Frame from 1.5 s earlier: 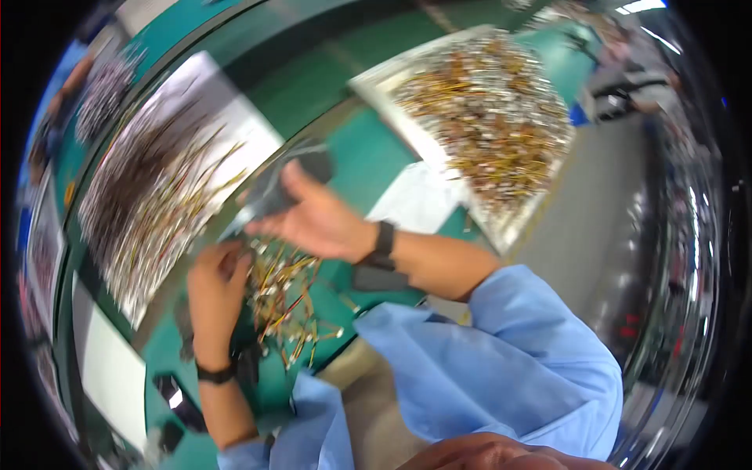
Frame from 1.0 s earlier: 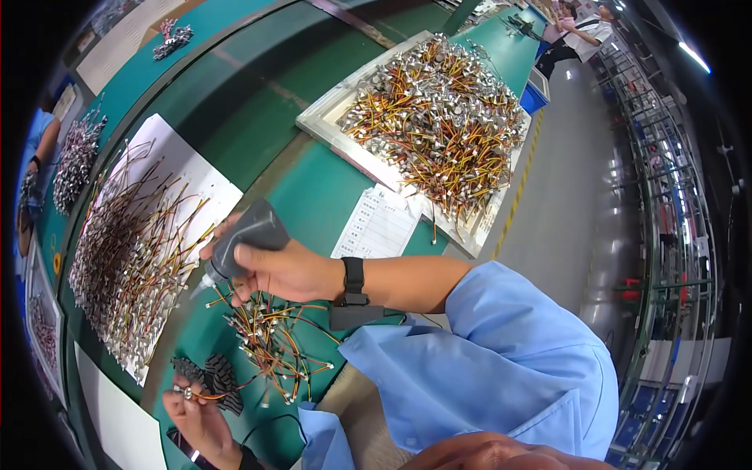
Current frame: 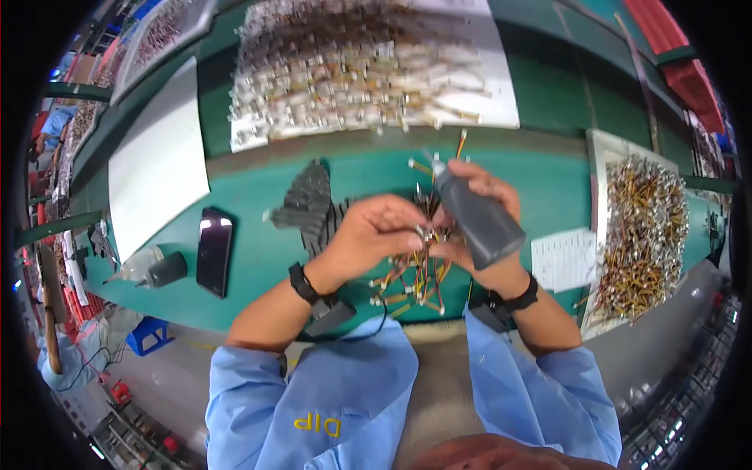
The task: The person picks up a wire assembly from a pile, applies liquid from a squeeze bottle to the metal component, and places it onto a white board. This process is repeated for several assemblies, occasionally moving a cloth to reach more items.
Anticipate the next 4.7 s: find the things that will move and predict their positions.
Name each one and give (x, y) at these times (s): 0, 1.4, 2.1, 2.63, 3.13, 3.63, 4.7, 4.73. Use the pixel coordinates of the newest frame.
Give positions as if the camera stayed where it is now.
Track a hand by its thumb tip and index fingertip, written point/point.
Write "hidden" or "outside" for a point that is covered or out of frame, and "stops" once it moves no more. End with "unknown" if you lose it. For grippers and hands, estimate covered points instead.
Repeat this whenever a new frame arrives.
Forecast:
dark gray squeeze bottle: (478, 219) (526, 216) stops
left hand: (415, 240)/(423, 224) (412, 225)/(420, 202) stops
right hand: (433, 254)/(474, 184) (547, 227)/(509, 179) (546, 231)/(509, 182) (543, 234)/(510, 181) (533, 243)/(514, 187) (543, 242)/(511, 187) (536, 239)/(521, 188) (536, 239)/(521, 188)

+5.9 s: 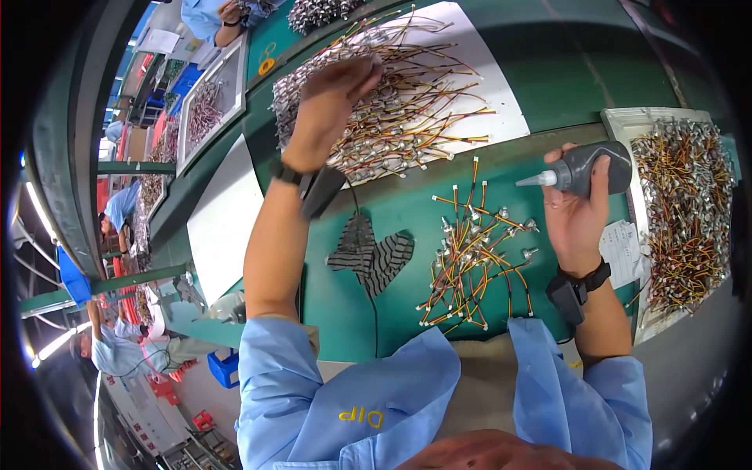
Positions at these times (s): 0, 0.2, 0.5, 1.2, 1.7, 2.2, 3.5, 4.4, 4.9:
dark gray squeeze bottle: (586, 170) (580, 169) (578, 168) (582, 164) (582, 166) (594, 157) (531, 203) (518, 224) (512, 233)
wire assembly with metal potentiometer: (383, 63) (383, 23) (385, 32) hidden hidden hidden hidden hidden hidden
wire assembly with metal potentiometer: hidden hidden hidden hidden (506, 221) (527, 231) (450, 267) (448, 256) (445, 257)
left hand: (360, 66)/(369, 61) (369, 31)/(368, 27) (379, 45)/(376, 39) (441, 168)/(454, 154) (502, 222)/(515, 210) (521, 234)/(535, 230) (436, 270)/(440, 254) (432, 258)/(441, 230) (431, 259)/(441, 233)
right hand: (607, 159)/(569, 144) (599, 156)/(561, 148) (594, 156)/(560, 150) (602, 150)/(563, 139) (601, 152)/(570, 150) (611, 145)/(571, 131) (558, 187)/(508, 172) (530, 232)/(503, 190) (516, 246)/(497, 199)

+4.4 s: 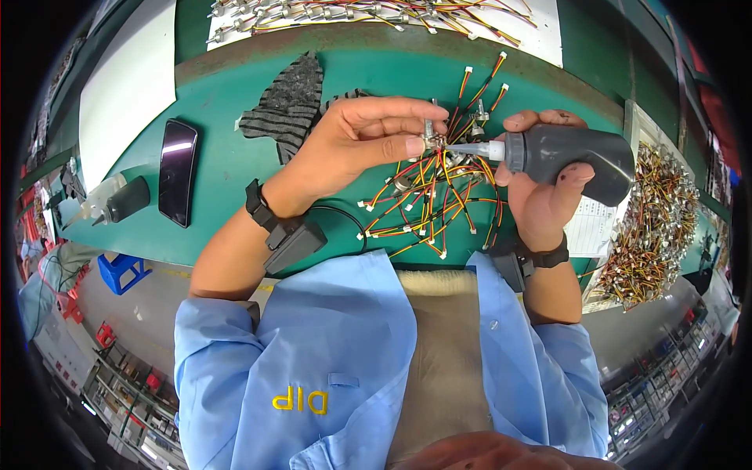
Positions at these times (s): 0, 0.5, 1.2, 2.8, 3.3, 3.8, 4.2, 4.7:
dark gray squeeze bottle: (566, 155) (562, 163) (564, 169) (567, 169) (568, 172) (573, 162) (637, 150) (617, 135)
wire assembly with metal potentiometer: (441, 153) (438, 152) hidden (436, 157) (436, 159) (433, 152) (474, 51) outside
right hand: (596, 176)/(550, 106) (581, 184)/(541, 112) (583, 193)/(542, 118) (579, 197)/(553, 123) (580, 198)/(555, 125) (594, 182)/(556, 118) (657, 161)/(634, 117) (638, 138)/(613, 104)

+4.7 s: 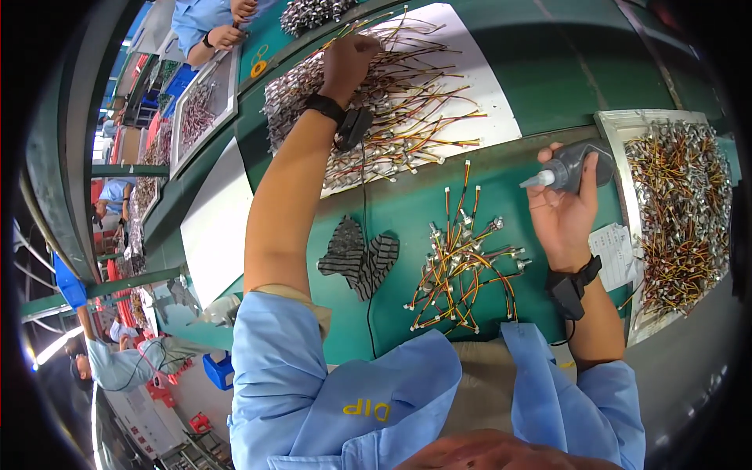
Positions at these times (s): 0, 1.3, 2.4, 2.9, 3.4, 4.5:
dark gray squeeze bottle: (576, 168) (575, 163) (506, 213) (458, 259) (464, 242) (509, 242)
wire assembly with metal potentiometer: hidden (468, 234) (439, 279) (437, 268) stops
left hand: (378, 48)/(377, 43) (463, 237)/(478, 224) (423, 274)/(427, 255) (441, 279)/(446, 269) (434, 278)/(437, 265) (425, 264)/(433, 253)
right hand: (596, 155)/(558, 144) (597, 152)/(557, 143) (486, 261)/(495, 177) (445, 282)/(444, 238) (442, 282)/(452, 213) (520, 250)/(492, 210)

